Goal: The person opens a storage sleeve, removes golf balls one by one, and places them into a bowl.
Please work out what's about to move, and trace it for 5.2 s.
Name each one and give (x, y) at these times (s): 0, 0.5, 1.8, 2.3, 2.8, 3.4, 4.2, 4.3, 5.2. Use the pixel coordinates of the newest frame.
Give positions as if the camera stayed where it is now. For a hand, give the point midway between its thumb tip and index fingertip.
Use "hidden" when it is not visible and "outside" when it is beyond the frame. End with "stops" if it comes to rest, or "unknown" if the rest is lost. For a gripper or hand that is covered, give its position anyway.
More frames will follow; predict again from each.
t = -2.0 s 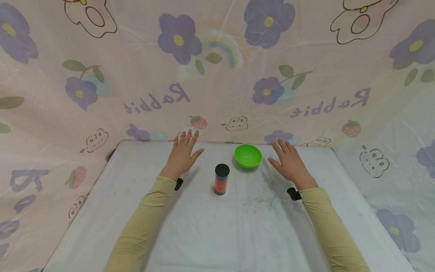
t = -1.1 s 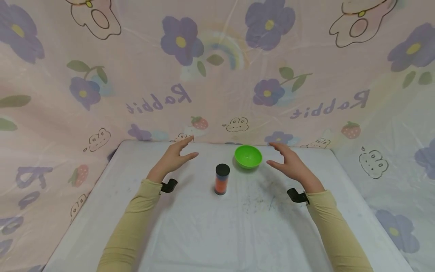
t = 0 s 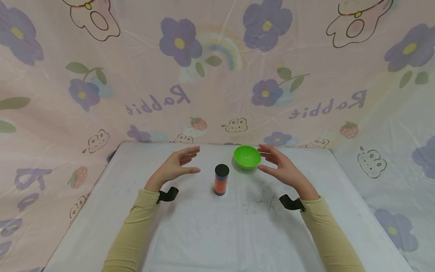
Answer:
black round cap: (222, 170) (222, 170) (222, 170) (222, 171) (222, 170) (229, 171) (238, 170) (239, 171) (245, 178)
blue golf ball: (221, 178) (221, 178) (221, 178) (222, 178) (221, 178) (225, 177) (232, 175) (232, 175) (238, 181)
left hand: (200, 159) (206, 166) (220, 179) (223, 182) (223, 181) (227, 182) (231, 185) (231, 185) (230, 190)
right hand: (261, 157) (252, 164) (230, 170) (224, 173) (221, 173) (228, 173) (236, 172) (237, 173) (245, 180)

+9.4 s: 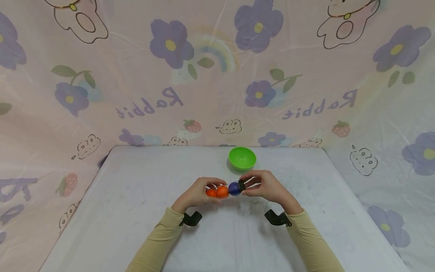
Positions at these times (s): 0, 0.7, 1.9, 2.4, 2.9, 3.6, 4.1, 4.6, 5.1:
clear plastic storage sleeve: (224, 191) (224, 191) (223, 191) (219, 189) (217, 188) (214, 186) (214, 186) (217, 185) (220, 183)
black round cap: (241, 186) (242, 185) (245, 181) (245, 182) (242, 185) (233, 193) stops
blue golf ball: (234, 189) (234, 187) (233, 187) (229, 185) (226, 183) (224, 182) (224, 182) (227, 180) (230, 180)
orange golf ball: (222, 192) (222, 191) (220, 192) (218, 190) (215, 189) (212, 187) (212, 186) (215, 185) (218, 184)
orange golf ball: (211, 193) (211, 193) (210, 193) (207, 193) (205, 191) (203, 190) (202, 189) (204, 188) (207, 186)
left hand: (225, 195) (225, 194) (224, 194) (221, 193) (218, 191) (216, 190) (216, 190) (218, 188) (221, 186)
right hand: (243, 188) (244, 187) (246, 183) (248, 180) (245, 183) (235, 188) (237, 188) (243, 177) (241, 176)

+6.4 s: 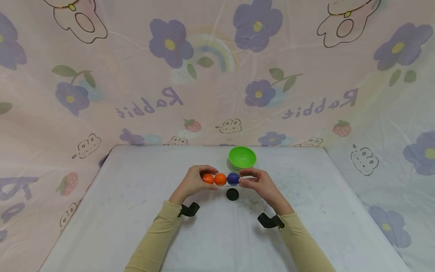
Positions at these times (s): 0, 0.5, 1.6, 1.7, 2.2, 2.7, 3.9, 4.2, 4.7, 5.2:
clear plastic storage sleeve: (222, 179) (220, 179) (220, 179) (220, 180) (219, 179) (215, 175) stops
blue golf ball: (233, 179) (232, 178) (238, 179) (239, 179) (241, 176) (248, 168) (249, 153) (247, 153) (243, 156) (239, 158)
orange golf ball: (220, 179) (219, 179) (225, 179) (223, 180) (219, 179) (214, 175) stops
orange golf ball: (208, 178) (207, 177) (212, 179) (210, 180) (207, 179) (202, 178) stops
left hand: (219, 182) (219, 180) (219, 181) (219, 182) (218, 182) (214, 179) stops
right hand: (241, 177) (240, 179) (240, 179) (241, 179) (244, 175) (251, 167) (252, 151) (249, 153) (246, 155) (241, 157)

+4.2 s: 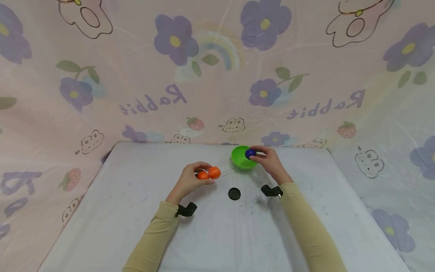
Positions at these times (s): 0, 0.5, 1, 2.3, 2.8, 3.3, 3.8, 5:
blue golf ball: (250, 153) (247, 156) (242, 158) (241, 162) stops
right hand: (252, 153) (249, 154) (244, 156) (244, 157) (246, 156) (249, 157) (245, 165) (241, 175)

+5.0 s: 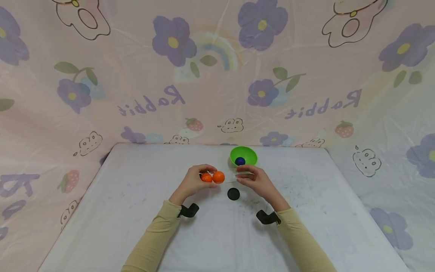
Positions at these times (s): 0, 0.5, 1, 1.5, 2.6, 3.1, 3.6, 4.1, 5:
orange golf ball: (218, 177) (218, 177) (219, 179) (222, 179) (235, 179) (238, 180) (237, 179) (240, 176) (253, 159)
right hand: (240, 175) (239, 177) (238, 178) (238, 178) (238, 180) (240, 181) (241, 181) (243, 177) (256, 159)

